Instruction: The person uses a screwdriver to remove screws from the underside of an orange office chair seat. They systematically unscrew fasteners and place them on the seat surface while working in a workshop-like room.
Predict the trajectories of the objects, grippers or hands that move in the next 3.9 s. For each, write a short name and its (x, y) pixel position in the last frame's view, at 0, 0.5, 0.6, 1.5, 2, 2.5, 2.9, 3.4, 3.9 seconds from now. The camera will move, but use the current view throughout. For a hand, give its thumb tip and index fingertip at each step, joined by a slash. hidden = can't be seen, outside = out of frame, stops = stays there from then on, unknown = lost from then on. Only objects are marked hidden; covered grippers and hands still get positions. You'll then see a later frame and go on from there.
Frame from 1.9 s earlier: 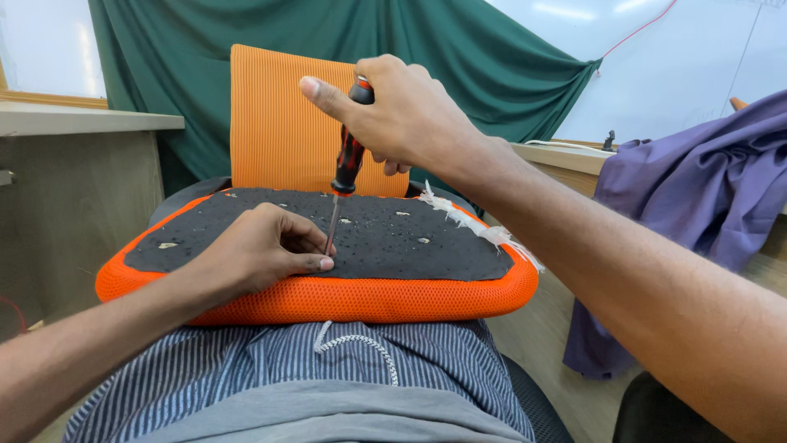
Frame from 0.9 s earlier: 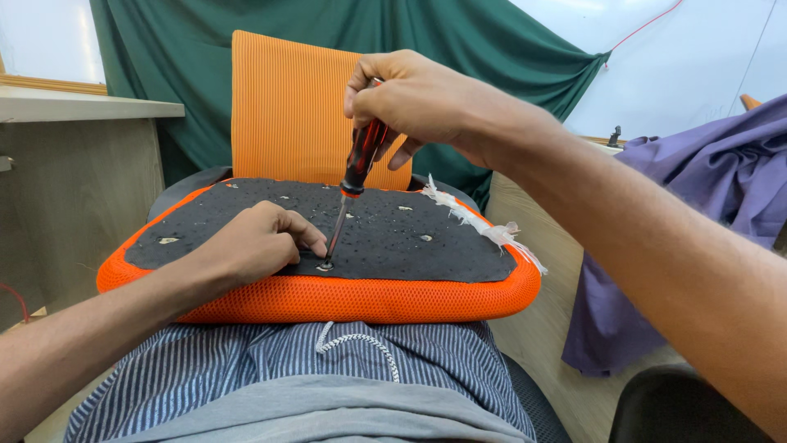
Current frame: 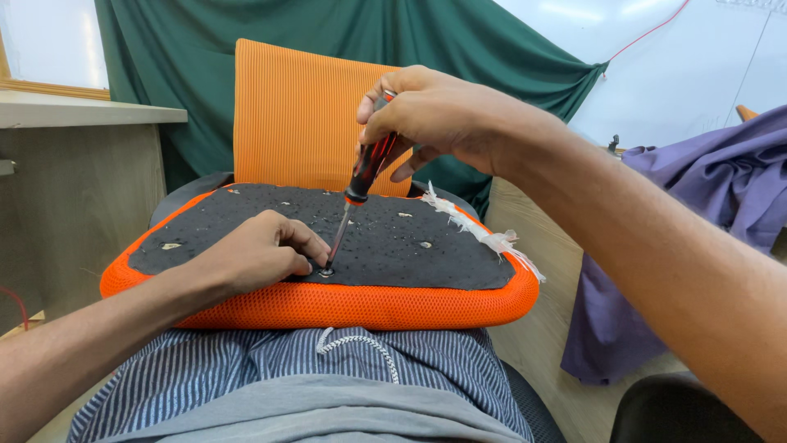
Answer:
red and black screwdriver: (362, 180) (359, 181) (365, 181) (361, 176) (374, 180) (384, 187) stops
right hand: (355, 124)/(363, 119) (344, 143)/(342, 131) (349, 136)/(382, 137) (343, 109)/(357, 119) (377, 112)/(383, 126) (396, 132)/(445, 153) (380, 139)/(408, 157) (381, 137)/(395, 125) (395, 111)/(422, 136)

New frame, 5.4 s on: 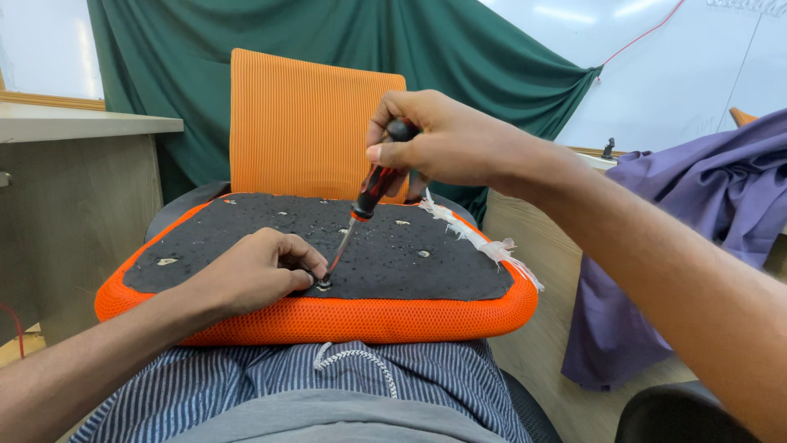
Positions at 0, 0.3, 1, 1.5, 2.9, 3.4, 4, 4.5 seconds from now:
left hand: (311, 280)/(318, 279) (311, 280)/(319, 279) (311, 280)/(319, 280) (311, 281)/(321, 280) (340, 272)/(333, 267) (340, 270)/(338, 259) (338, 264)/(340, 256) (335, 256)/(344, 248)
right hand: (362, 149)/(373, 151) (397, 151)/(423, 159) (381, 148)/(377, 153) (380, 147)/(381, 143) (386, 138)/(384, 132) (381, 155)/(380, 148) (366, 145)/(388, 152) (362, 149)/(390, 147)

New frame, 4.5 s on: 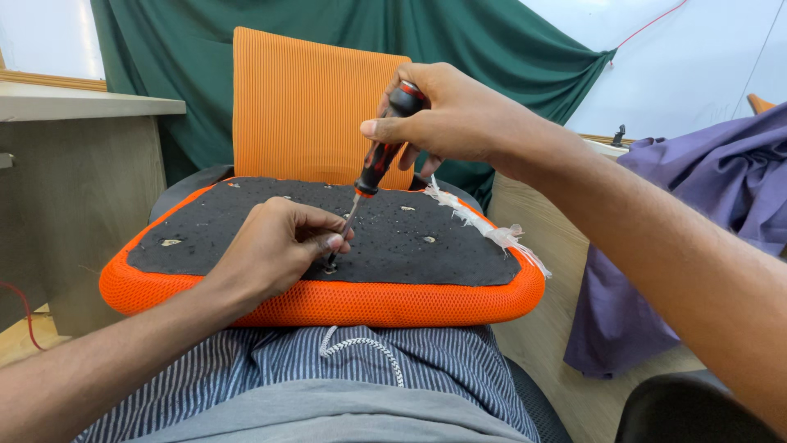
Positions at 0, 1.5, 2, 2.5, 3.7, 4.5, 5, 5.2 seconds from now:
left hand: (338, 239)/(347, 231) (342, 250)/(346, 237) (337, 255)/(339, 246) (344, 254)/(342, 244) (338, 263)/(345, 253) stops
right hand: (367, 126)/(396, 125) (370, 134)/(393, 103) (370, 127)/(389, 125) (367, 124)/(387, 125) (357, 126)/(358, 115) (379, 133)/(389, 127) stops

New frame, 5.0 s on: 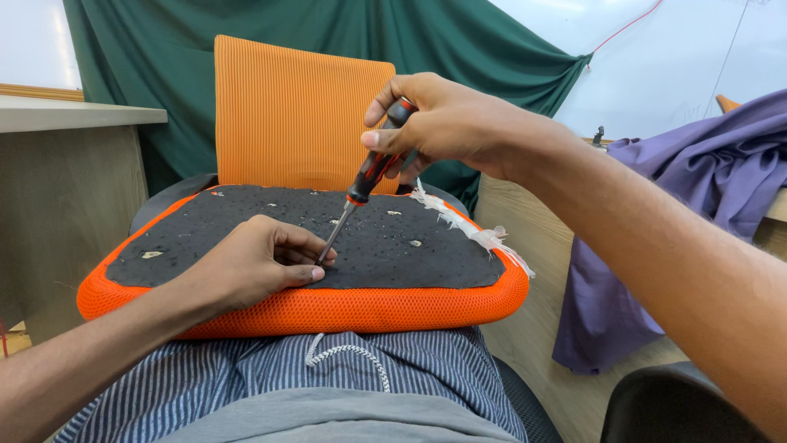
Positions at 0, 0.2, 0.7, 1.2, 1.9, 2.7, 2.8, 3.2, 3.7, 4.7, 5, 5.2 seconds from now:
left hand: (326, 272)/(331, 259) (325, 273)/(330, 260) (326, 274)/(331, 261) (325, 270)/(330, 263) (323, 268)/(328, 262) (325, 262)/(329, 260) (324, 261)/(328, 259) (322, 260)/(328, 261) (317, 267)/(323, 256) (324, 270)/(329, 261) (323, 273)/(315, 271) (325, 273)/(311, 272)
right hand: (360, 134)/(371, 129) (361, 129)/(374, 129) (367, 150)/(367, 119) (368, 126)/(386, 135) (376, 138)/(377, 124) (366, 101)/(397, 136) (371, 106)/(394, 132) (378, 142)/(380, 124) (366, 147)/(369, 123) (366, 131)/(378, 114) (362, 122)/(406, 134) (372, 135)/(383, 132)

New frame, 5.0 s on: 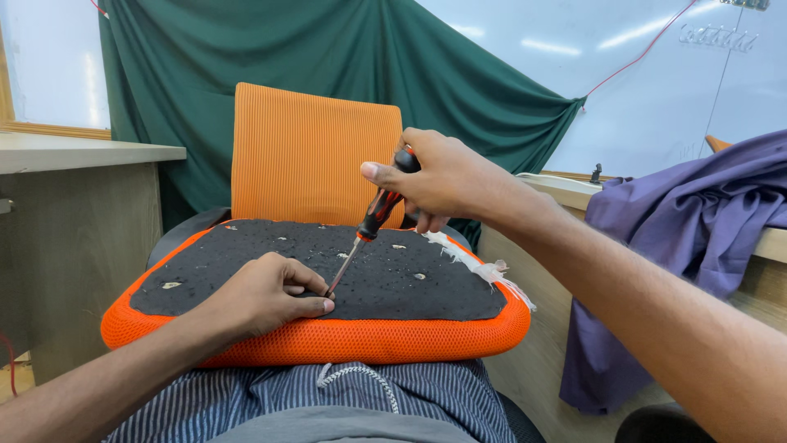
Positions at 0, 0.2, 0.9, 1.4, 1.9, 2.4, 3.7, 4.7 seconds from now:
right hand: (372, 169)/(412, 179) (381, 182)/(391, 178) (386, 193)/(383, 180) (385, 168)/(383, 154) (368, 160)/(376, 157) (375, 163)/(368, 155) (364, 180)/(383, 171) (363, 173)/(390, 175)

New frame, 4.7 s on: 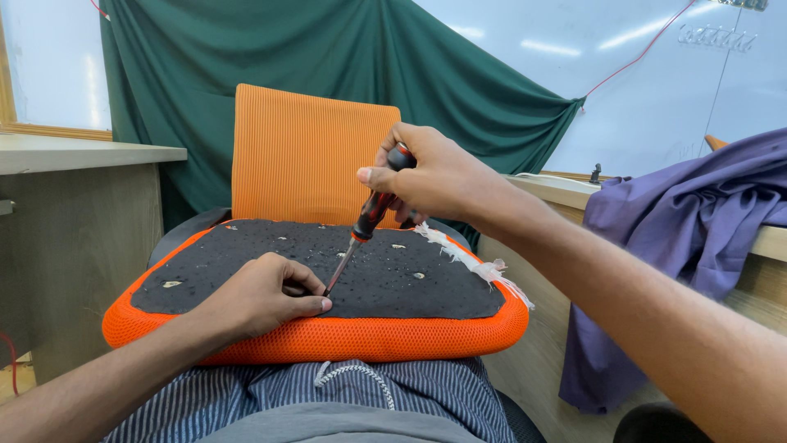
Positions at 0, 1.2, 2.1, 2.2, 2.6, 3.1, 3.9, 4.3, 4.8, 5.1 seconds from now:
right hand: (362, 172)/(389, 174) (374, 162)/(388, 166) (360, 172)/(385, 172) (358, 175)/(380, 178) (362, 156)/(397, 173) (371, 164)/(404, 171) (367, 174)/(374, 166) (365, 169)/(389, 173) (373, 171)/(398, 168) (363, 165)/(375, 157)

